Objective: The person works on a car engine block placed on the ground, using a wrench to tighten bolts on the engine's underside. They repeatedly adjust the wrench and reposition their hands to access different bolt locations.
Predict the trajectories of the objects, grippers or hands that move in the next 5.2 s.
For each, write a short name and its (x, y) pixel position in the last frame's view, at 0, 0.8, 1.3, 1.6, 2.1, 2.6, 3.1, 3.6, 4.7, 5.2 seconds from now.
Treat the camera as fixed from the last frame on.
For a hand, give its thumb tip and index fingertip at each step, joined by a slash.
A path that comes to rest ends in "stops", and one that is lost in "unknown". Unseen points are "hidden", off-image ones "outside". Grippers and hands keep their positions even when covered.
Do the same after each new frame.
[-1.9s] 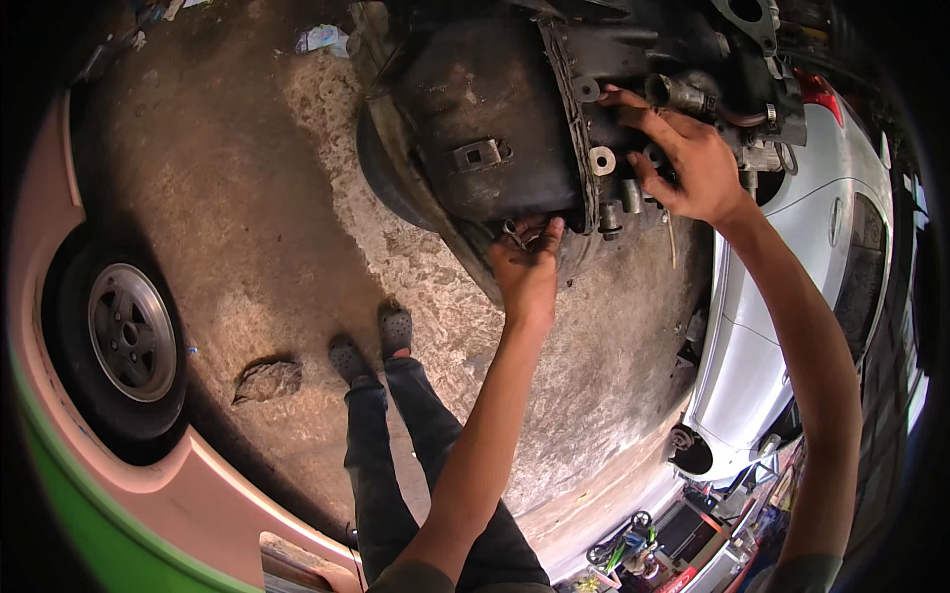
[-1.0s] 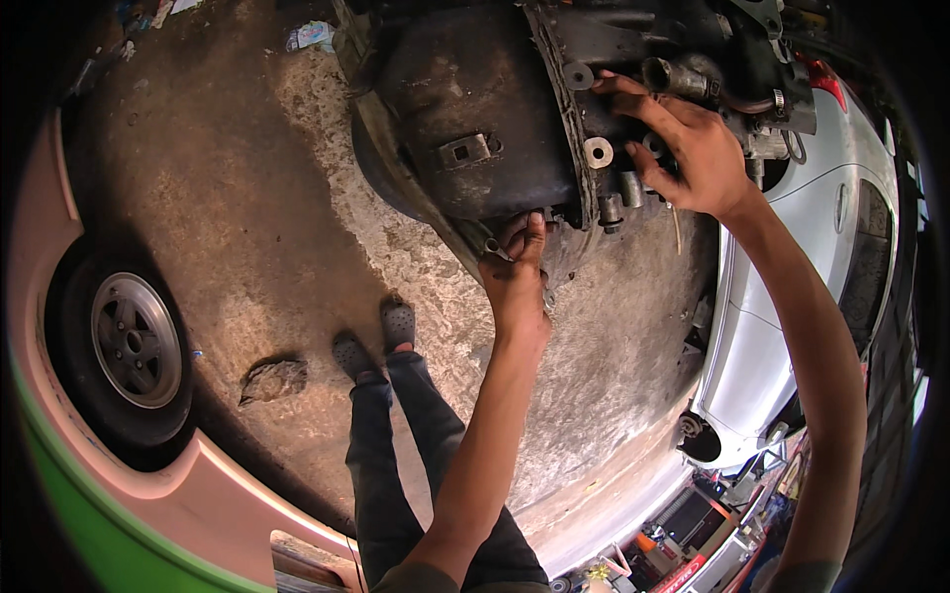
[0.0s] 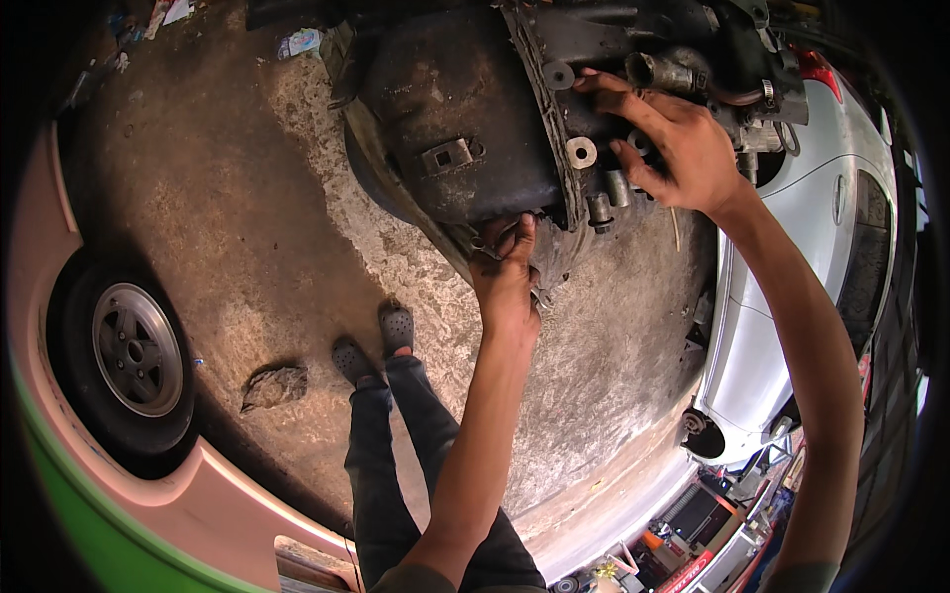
silver combination wrench: (496, 259) (504, 255) (507, 249) (502, 251) (503, 245) (512, 245) (510, 261) (516, 270) (528, 270) (531, 276)
left hand: (532, 217)/(521, 218) (538, 220)/(532, 222) (542, 217)/(535, 214) (542, 219)/(531, 219) (544, 222)/(531, 215) (543, 215)/(534, 213) (521, 217)/(517, 215) (540, 230)/(531, 226) (547, 235)/(543, 236) (546, 240)/(534, 235)

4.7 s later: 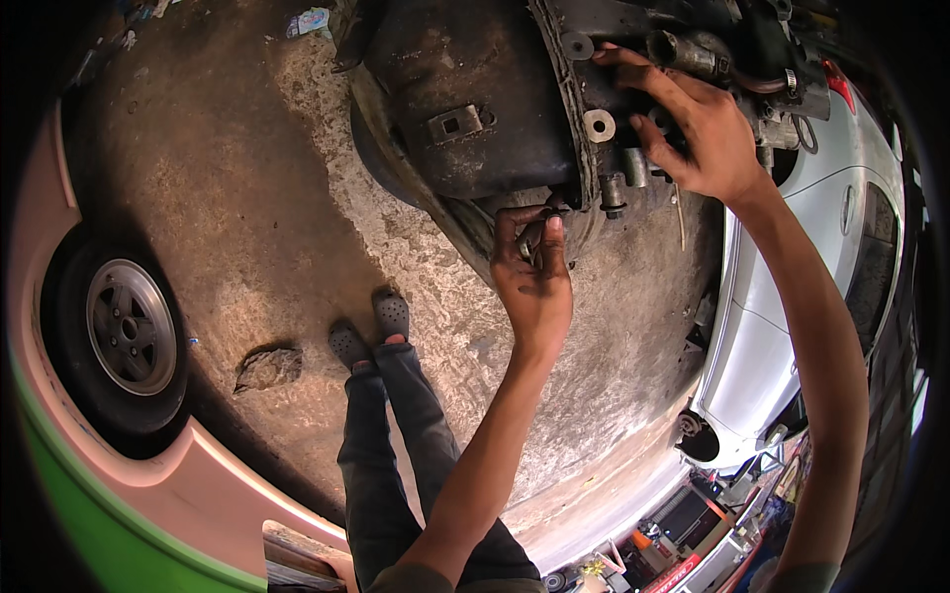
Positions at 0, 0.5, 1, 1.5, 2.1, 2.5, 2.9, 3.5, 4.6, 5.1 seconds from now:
silver combination wrench: (534, 254) (537, 260) (526, 246) (514, 254) (520, 238) (520, 239) (506, 235) (511, 230) (501, 224) (506, 245)
left hand: (556, 218)/(552, 218) (555, 222)/(543, 216) (542, 206)/(543, 203) (534, 212)/(530, 207) (553, 197)/(544, 196) (560, 201)/(548, 190) (534, 194)/(532, 201) (545, 195)/(538, 194) (543, 201)/(534, 195) (531, 200)/(530, 200)
right hand: (643, 120)/(617, 68) (643, 119)/(619, 69) (643, 120)/(620, 71) (647, 121)/(626, 80) (642, 120)/(621, 71) (646, 122)/(624, 79) (644, 121)/(621, 76) (645, 121)/(624, 80) stops

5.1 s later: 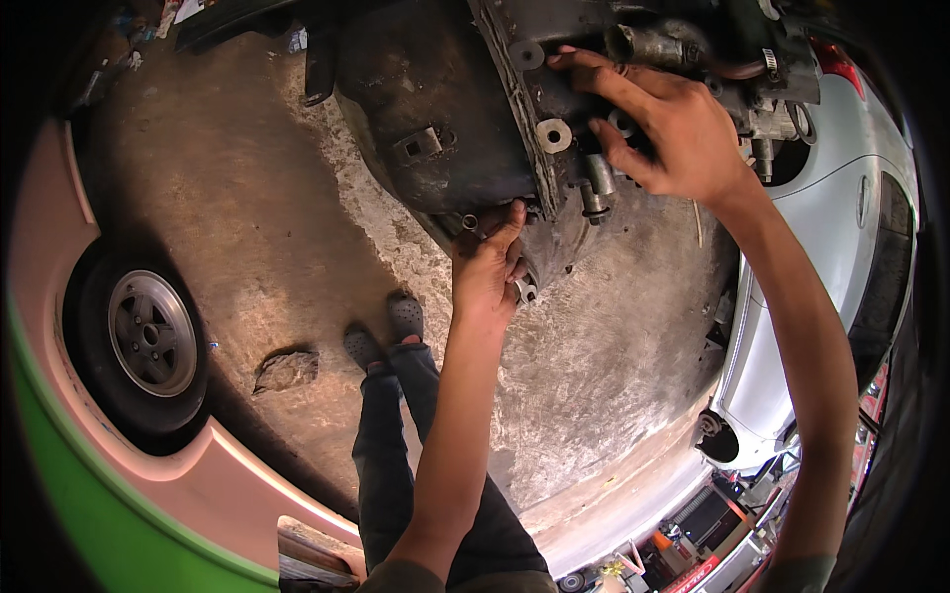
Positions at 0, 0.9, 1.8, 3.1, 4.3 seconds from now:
silver combination wrench: (493, 254) (510, 276) (506, 273) (510, 262) (507, 248)
right hand: (611, 123)/(592, 87) (562, 238)/(591, 212) (530, 214)/(562, 189) (526, 225)/(555, 190) unknown

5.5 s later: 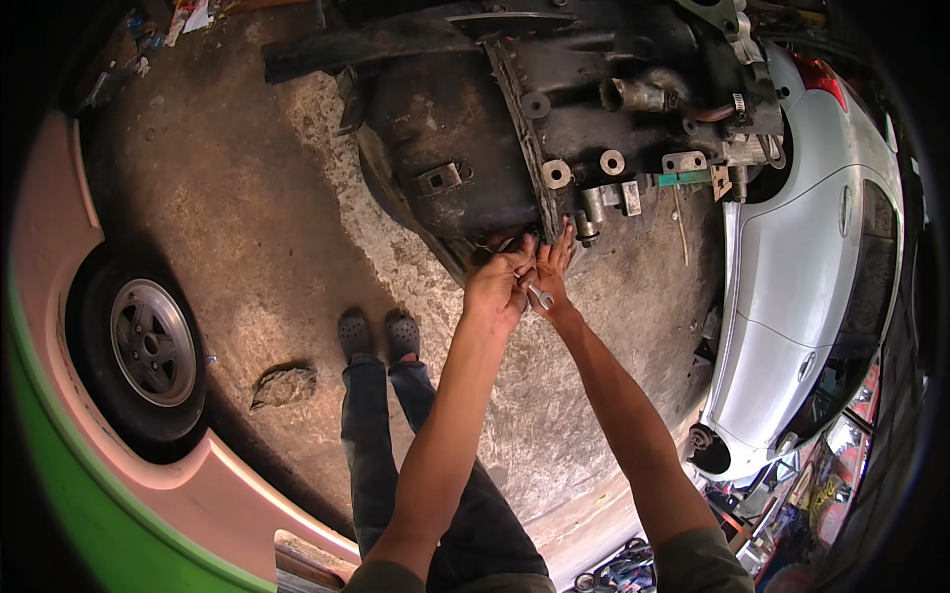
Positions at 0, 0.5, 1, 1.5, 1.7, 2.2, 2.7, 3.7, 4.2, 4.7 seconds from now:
silver combination wrench: (518, 280) (519, 272) (510, 268) (512, 266) (514, 277) (519, 263) (523, 252) (510, 265) (519, 261) (531, 262)
left hand: (527, 247)/(520, 235) (527, 231)/(526, 225) (519, 242)/(518, 230) (513, 263)/(523, 254) (526, 255)/(535, 241) (526, 244)/(530, 233) (527, 247)/(526, 231) (519, 250)/(524, 236) (526, 247)/(537, 234) (533, 245)/(546, 240)

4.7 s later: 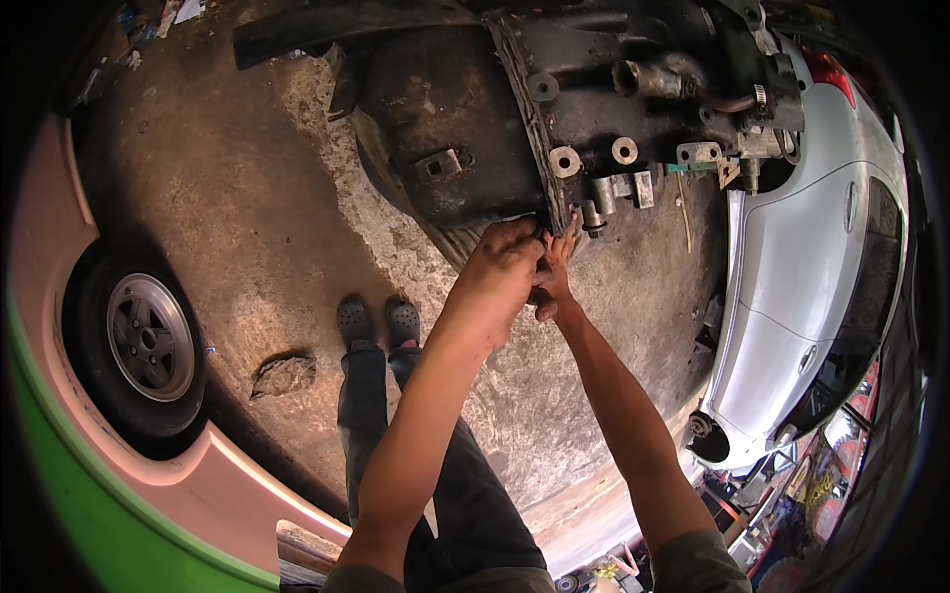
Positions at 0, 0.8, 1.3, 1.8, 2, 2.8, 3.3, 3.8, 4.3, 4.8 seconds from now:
silver combination wrench: (534, 259) (526, 253) (528, 255) (513, 258) (511, 249) (528, 248) (521, 255) (503, 242) (513, 230) (510, 233)
left hand: (537, 242)/(550, 236) (537, 250)/(536, 231) (531, 273)/(533, 237) (514, 280)/(516, 241) (510, 261)/(519, 237) (530, 273)/(530, 230) (530, 268)/(526, 246) (507, 249)/(508, 234) (501, 237)/(496, 231) (514, 235)/(516, 227)

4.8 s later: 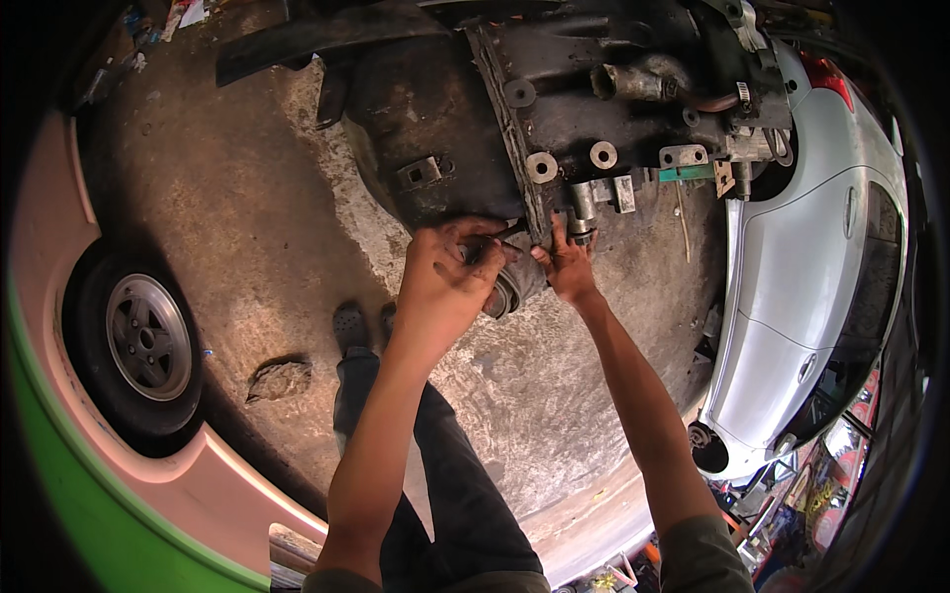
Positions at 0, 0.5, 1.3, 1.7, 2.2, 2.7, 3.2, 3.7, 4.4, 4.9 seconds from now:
silver combination wrench: (494, 240) (496, 240) (494, 239) (494, 242) (522, 267) (512, 249) (523, 241) (518, 243) (454, 272) (457, 264)
left hand: (498, 242)/(501, 234) (501, 249)/(501, 237) (496, 243)/(496, 235) (498, 248)/(500, 238) (523, 300)/(516, 285) (517, 242)/(516, 239) (525, 245)/(515, 235) (528, 243)/(517, 234) (457, 263)/(476, 254) (466, 253)/(476, 256)

